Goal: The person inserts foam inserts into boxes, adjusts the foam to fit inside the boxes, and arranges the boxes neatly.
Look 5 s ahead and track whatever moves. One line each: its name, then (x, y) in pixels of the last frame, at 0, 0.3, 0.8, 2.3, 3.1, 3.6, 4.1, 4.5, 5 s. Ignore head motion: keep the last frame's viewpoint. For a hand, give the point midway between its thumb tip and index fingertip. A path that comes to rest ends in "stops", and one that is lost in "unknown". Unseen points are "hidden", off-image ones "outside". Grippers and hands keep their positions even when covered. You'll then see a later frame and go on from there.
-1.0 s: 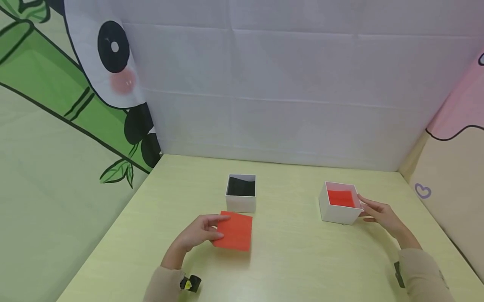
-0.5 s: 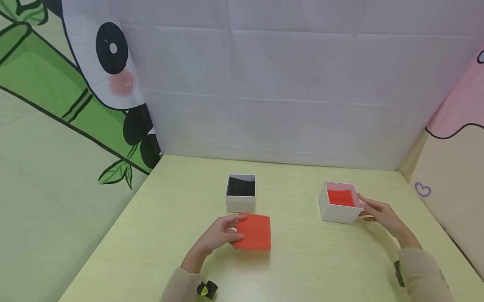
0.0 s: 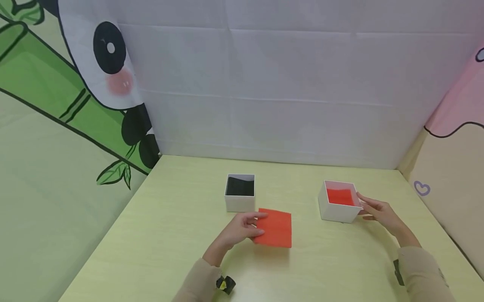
red square foam sheet: (274, 228) (282, 222) (294, 211) (320, 192) (336, 192) (340, 193) stops
left hand: (259, 223) (267, 218) (280, 206) (305, 188) (319, 186) (322, 186) (324, 191) (328, 194) (333, 205)

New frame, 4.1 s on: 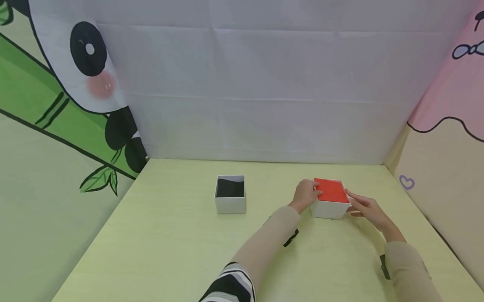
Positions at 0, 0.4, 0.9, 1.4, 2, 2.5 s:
left hand: (313, 189) (318, 191) (323, 202) (326, 196) stops

